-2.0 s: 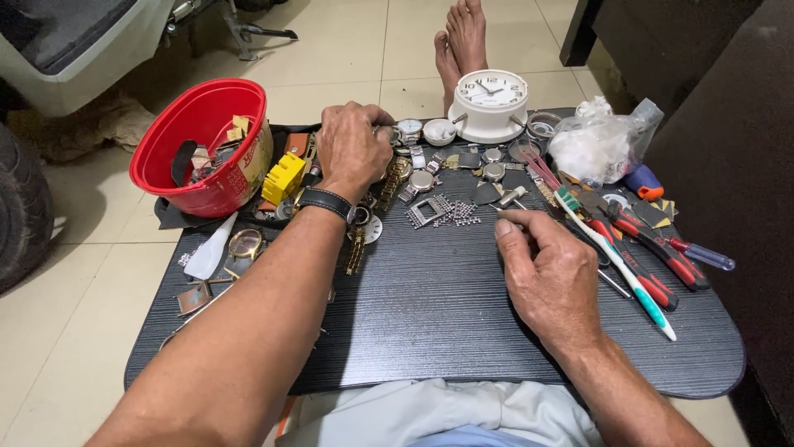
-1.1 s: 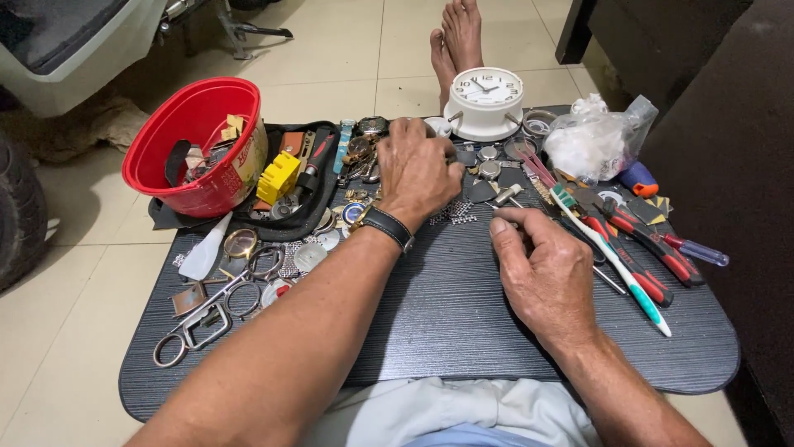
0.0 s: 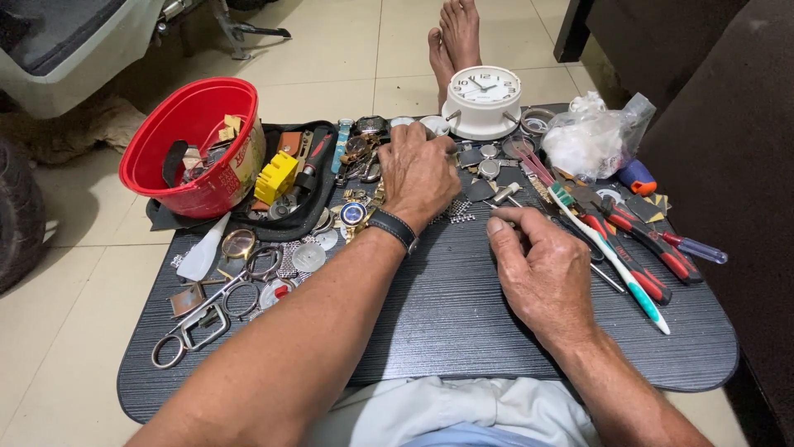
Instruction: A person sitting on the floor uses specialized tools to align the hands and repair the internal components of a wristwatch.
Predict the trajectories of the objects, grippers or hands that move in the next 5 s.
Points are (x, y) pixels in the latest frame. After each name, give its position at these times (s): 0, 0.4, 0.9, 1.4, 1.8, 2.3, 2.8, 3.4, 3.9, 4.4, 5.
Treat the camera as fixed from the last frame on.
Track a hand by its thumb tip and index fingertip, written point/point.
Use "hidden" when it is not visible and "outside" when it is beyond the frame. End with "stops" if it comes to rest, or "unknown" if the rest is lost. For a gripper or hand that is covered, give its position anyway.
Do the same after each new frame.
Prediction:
small round watch movement with cream dial: hidden hidden hidden (444, 125) (463, 147) (477, 206) (465, 221) (463, 226) (466, 230) stops
left hand: (444, 164)/(452, 156) (450, 160)/(450, 153) (449, 162)/(448, 150) (449, 139)/(449, 134) (461, 158)/(455, 147) (473, 209)/(478, 201) (456, 227)/(460, 209) (451, 236)/(458, 212) (458, 240)/(466, 220) (456, 240)/(466, 222) (458, 244)/(470, 225)
right hand: (497, 223)/(492, 218) (498, 224)/(492, 220) (497, 225)/(491, 220) (502, 220)/(498, 213) (510, 219)/(510, 213) (521, 220)/(514, 210) (493, 234)/(491, 225) (490, 244)/(494, 247) (493, 242)/(494, 247) (488, 248)/(491, 253) (494, 244)/(493, 250)

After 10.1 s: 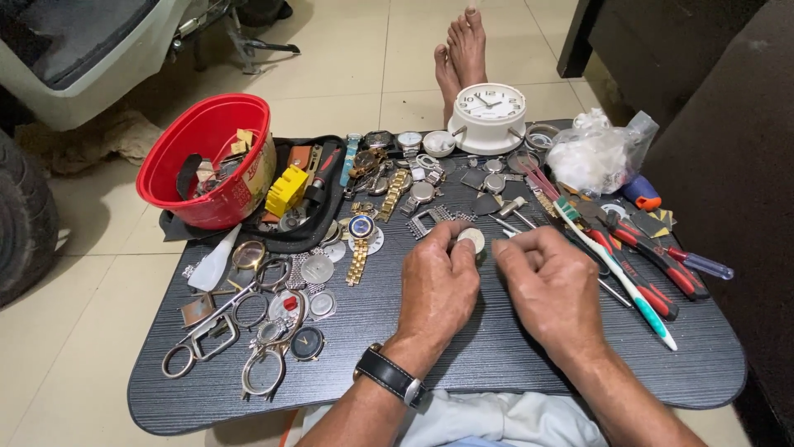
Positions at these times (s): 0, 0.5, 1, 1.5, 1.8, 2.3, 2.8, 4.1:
right hand: (503, 250)/(504, 256) (499, 253)/(499, 256) (495, 253)/(496, 261) (491, 255)/(495, 262) (489, 257)/(493, 264) (493, 256)/(495, 262) (496, 255)/(496, 261) (490, 262)/(494, 272)

